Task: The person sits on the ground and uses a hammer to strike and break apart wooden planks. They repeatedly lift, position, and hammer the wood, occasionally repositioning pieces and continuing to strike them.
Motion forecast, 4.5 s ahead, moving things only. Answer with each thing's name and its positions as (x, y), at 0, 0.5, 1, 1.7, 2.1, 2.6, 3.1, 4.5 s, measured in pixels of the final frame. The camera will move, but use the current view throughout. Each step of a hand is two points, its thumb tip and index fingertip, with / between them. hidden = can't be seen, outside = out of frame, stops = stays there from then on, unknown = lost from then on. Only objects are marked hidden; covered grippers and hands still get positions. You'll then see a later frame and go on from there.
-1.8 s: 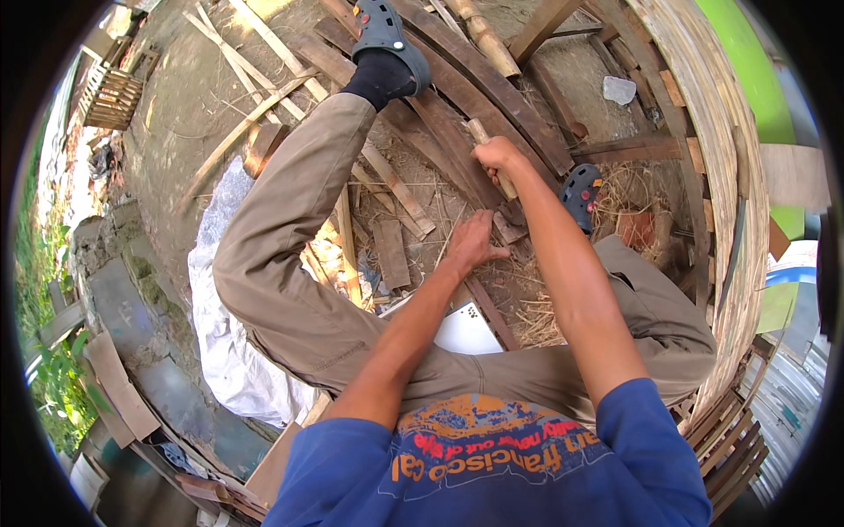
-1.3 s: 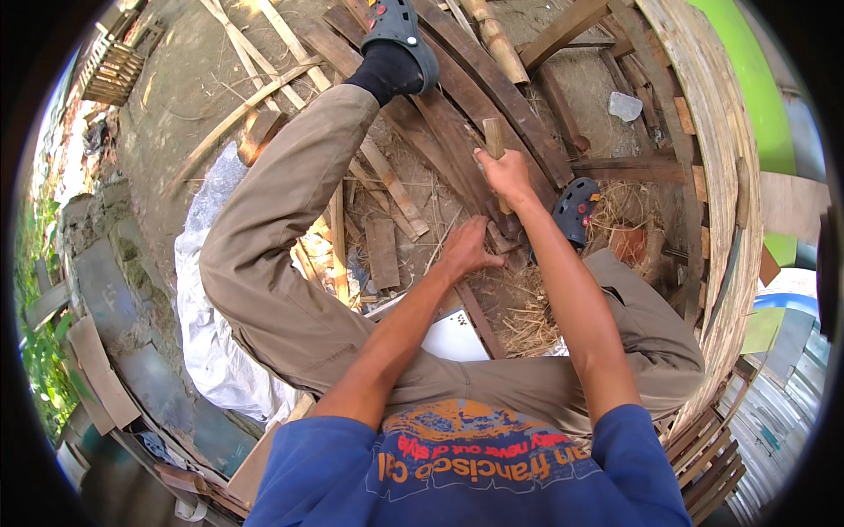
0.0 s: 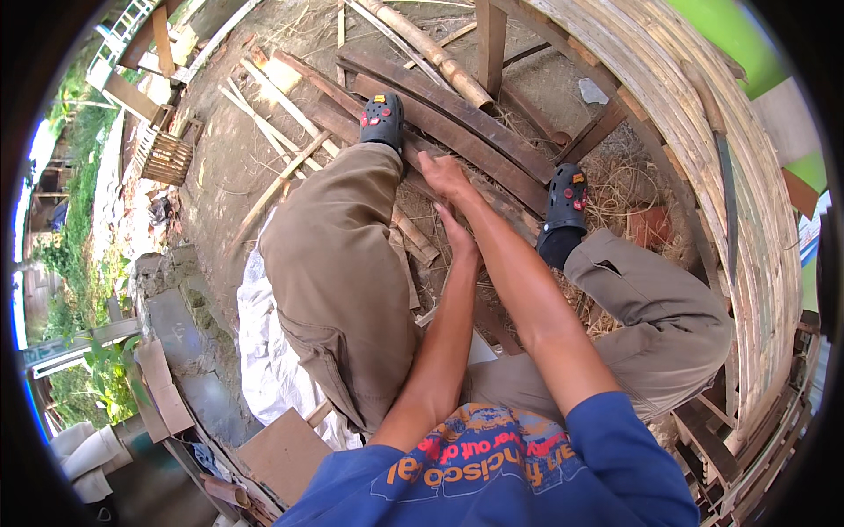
claw hammer with wooden handle: hidden (430, 200) (471, 261) (513, 263) (548, 269) (563, 242) (560, 240) (497, 221)
long brown wooden plank: (415, 145) (415, 145) (415, 145) (415, 145) (415, 145) (430, 160) (422, 159) (321, 186)
left hand: (429, 207)/(453, 192) (420, 201)/(451, 190) (448, 227)/(469, 224) (486, 227)/(494, 230) (461, 231)/(463, 232) (484, 219)/(478, 227) (498, 212)/(510, 225) (370, 236)/(400, 241)
right hand: (409, 158)/(422, 177) (405, 179)/(417, 189) (459, 250)/(465, 256) (553, 220)/(545, 247) (553, 201)/(553, 230) (605, 194)/(594, 209) (610, 203)/(594, 219) (514, 201)/(515, 213)

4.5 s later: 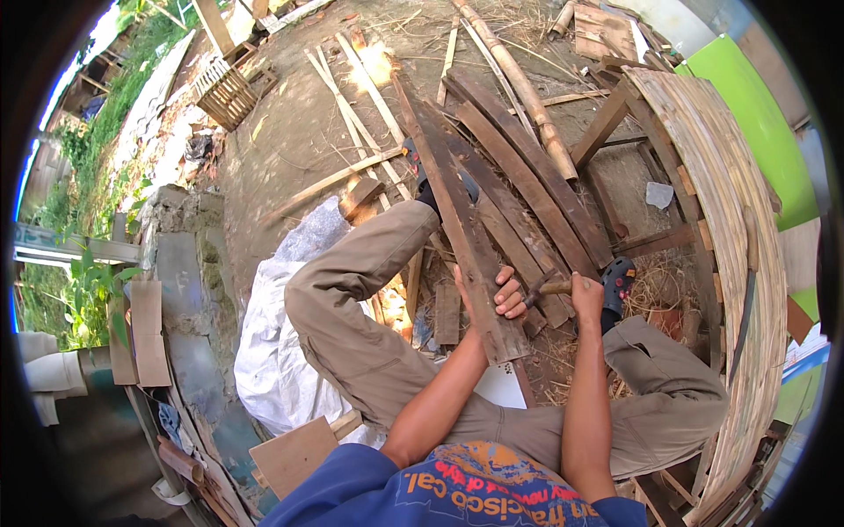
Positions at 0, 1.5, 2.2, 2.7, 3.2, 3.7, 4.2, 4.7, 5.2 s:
claw hammer with wooden handle: (555, 287) hidden (577, 318) (589, 364) (568, 253) (615, 356) (559, 232) (585, 376) (621, 308)
long brown wooden plank: (451, 204) (479, 195) (456, 120) (472, 105) (488, 106) (474, 99) (475, 95) (477, 110) (450, 118)
left hand: (465, 266)/(495, 282) (467, 227)/(510, 223) (438, 82)/(479, 94) (449, 69)/(492, 73) (452, 65)/(492, 67) (433, 61)/(476, 62) (427, 65)/(471, 58) (435, 76)/(477, 72) (417, 81)/(454, 80)
right hand: (577, 276)/(572, 286) (522, 304)/(531, 307) (543, 296)/(538, 313) (553, 280)/(554, 294) (554, 244)/(552, 269) (581, 276)/(564, 299) (538, 230)/(537, 244) (559, 276)/(553, 291) (593, 259)/(571, 287)

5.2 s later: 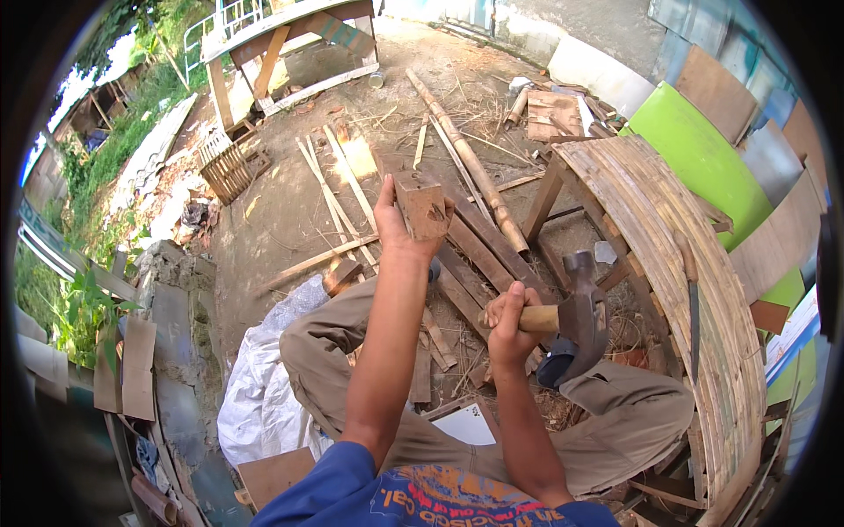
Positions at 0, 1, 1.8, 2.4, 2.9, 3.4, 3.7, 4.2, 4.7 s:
claw hammer with wooden handle: (547, 319) (542, 354) (505, 320) (499, 333) (503, 354) (496, 378) (504, 347) (498, 358) (496, 377)
long brown wooden plank: (413, 200) (441, 269) (433, 276) (426, 278) (425, 283) (421, 278) (422, 276) (423, 279) (435, 281)
left hand: (392, 175)/(416, 173) (475, 308)/(479, 327) (463, 310)/(467, 327) (450, 310)/(461, 321) (447, 313)/(453, 323) (442, 311)/(456, 319) (445, 310)/(456, 318) (441, 311)/(454, 318) (438, 311)/(453, 321)
right hand: (517, 285)/(506, 311) (530, 367)/(538, 356) (536, 338)/(513, 309) (525, 354)/(505, 325) (503, 376)/(512, 353) (483, 397)/(491, 389) (505, 374)/(511, 367) (503, 384)/(508, 373) (488, 401)/(493, 394)

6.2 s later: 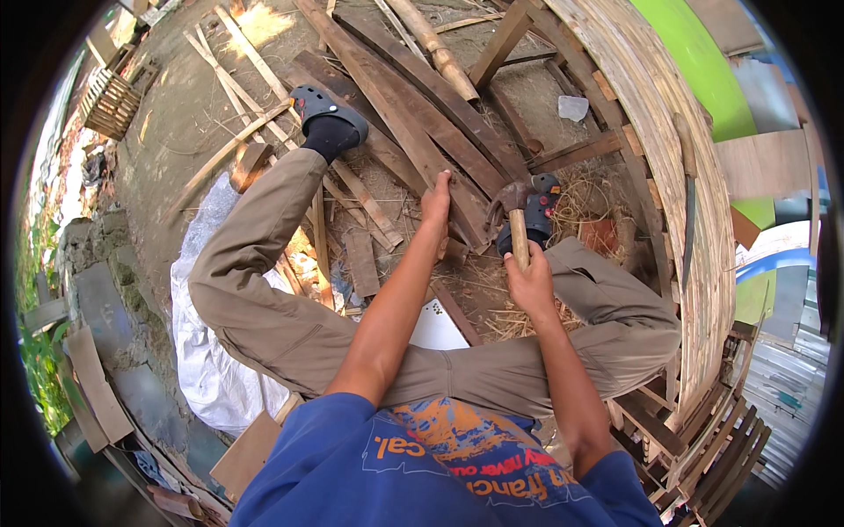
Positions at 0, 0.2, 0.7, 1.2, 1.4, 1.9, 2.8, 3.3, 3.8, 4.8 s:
claw hammer with wooden handle: (518, 231) (505, 222) (512, 235) (508, 238) (513, 240) (508, 270) (506, 264) (507, 249) (530, 226) (481, 189)
long brown wooden plank: (402, 125) (398, 117) (391, 123) (402, 125) (405, 122) (385, 125) (405, 129) stops
left hand: (447, 168)/(445, 182) (450, 172)/(444, 182) (427, 163)/(413, 169) (445, 157)/(411, 169) (442, 153)/(405, 168) (431, 162)/(387, 163) (433, 160)/(396, 145) (398, 105)/(388, 119) (451, 227)/(433, 212) (446, 264)/(440, 239)
right hand: (509, 253)/(517, 241) (502, 243)/(511, 229) (504, 253)/(514, 247) (499, 252)/(502, 254) (506, 246)/(504, 251) (505, 255)/(500, 261) (506, 251)/(500, 247) (519, 235)/(501, 232) (514, 219)/(517, 218) (465, 180)/(473, 189)

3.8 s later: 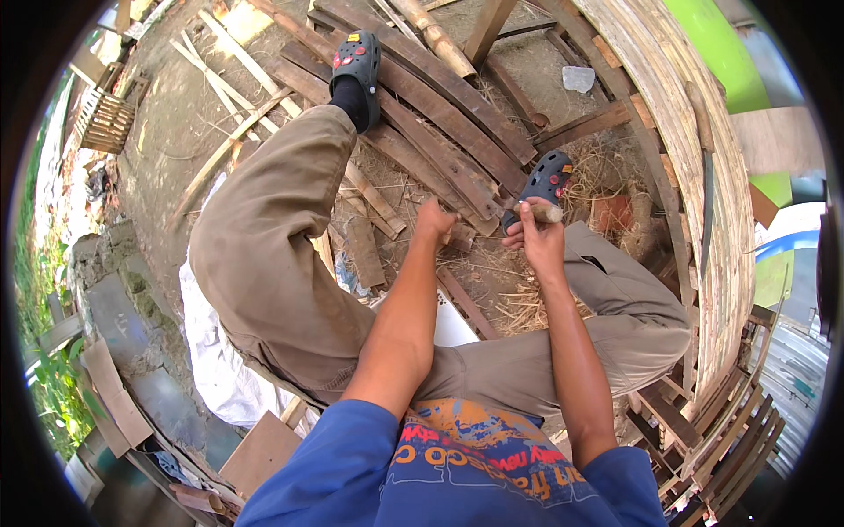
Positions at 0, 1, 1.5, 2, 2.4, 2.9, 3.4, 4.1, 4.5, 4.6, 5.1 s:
claw hammer with wooden handle: (534, 212) (479, 175) (453, 156) (495, 174) (490, 185) (490, 196) (487, 197) (494, 203) (497, 208) (499, 212) (493, 200)
small wooden block: (460, 238) (452, 236) (440, 199) (429, 212) (421, 221) stops
left hand: (455, 215)/(436, 199) (452, 253)/(445, 227) (447, 205)/(432, 188) (481, 181)/(480, 176) (486, 196)/(483, 187) (492, 202)/(490, 194) (484, 200)/(485, 189) (493, 207)/(502, 196) (500, 216)/(505, 207) (504, 221)/(506, 213) (503, 217)/(507, 205)
right hand: (516, 207)/(521, 204) (462, 167)/(472, 175) (435, 156)/(453, 161) (503, 130)/(501, 151) (515, 152)/(510, 167) (511, 174)/(511, 183) (512, 181)/(502, 183) (523, 198)/(514, 194) (525, 208)/(520, 204) (527, 215)/(524, 214) (516, 209)/(515, 216)

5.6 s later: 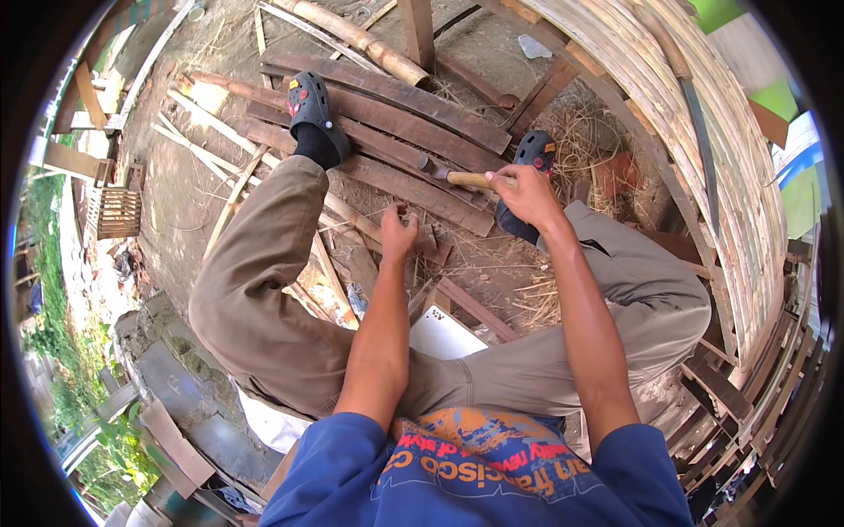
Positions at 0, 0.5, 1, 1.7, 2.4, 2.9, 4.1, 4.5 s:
claw hammer with wooden handle: (464, 178) (475, 183) (483, 185) (476, 187) (503, 198) (502, 198) (491, 181) (482, 172)
small wooden block: (425, 240) (425, 240) (425, 240) (425, 240) (425, 240) (415, 219) (458, 202) (457, 202)
left hand: (417, 214)/(403, 203) (452, 171)/(447, 170) (449, 174)/(453, 188) (442, 188)/(442, 188) (455, 254)/(413, 241) (451, 241)/(408, 236) (457, 202)/(458, 203) (459, 203)/(456, 200)
right hand: (491, 177)/(500, 180) (504, 196)/(510, 186) (506, 190)/(513, 178) (493, 197)/(498, 191) (505, 213)/(519, 211) (503, 212)/(515, 208) (494, 200)/(512, 196) (491, 190)/(514, 185)

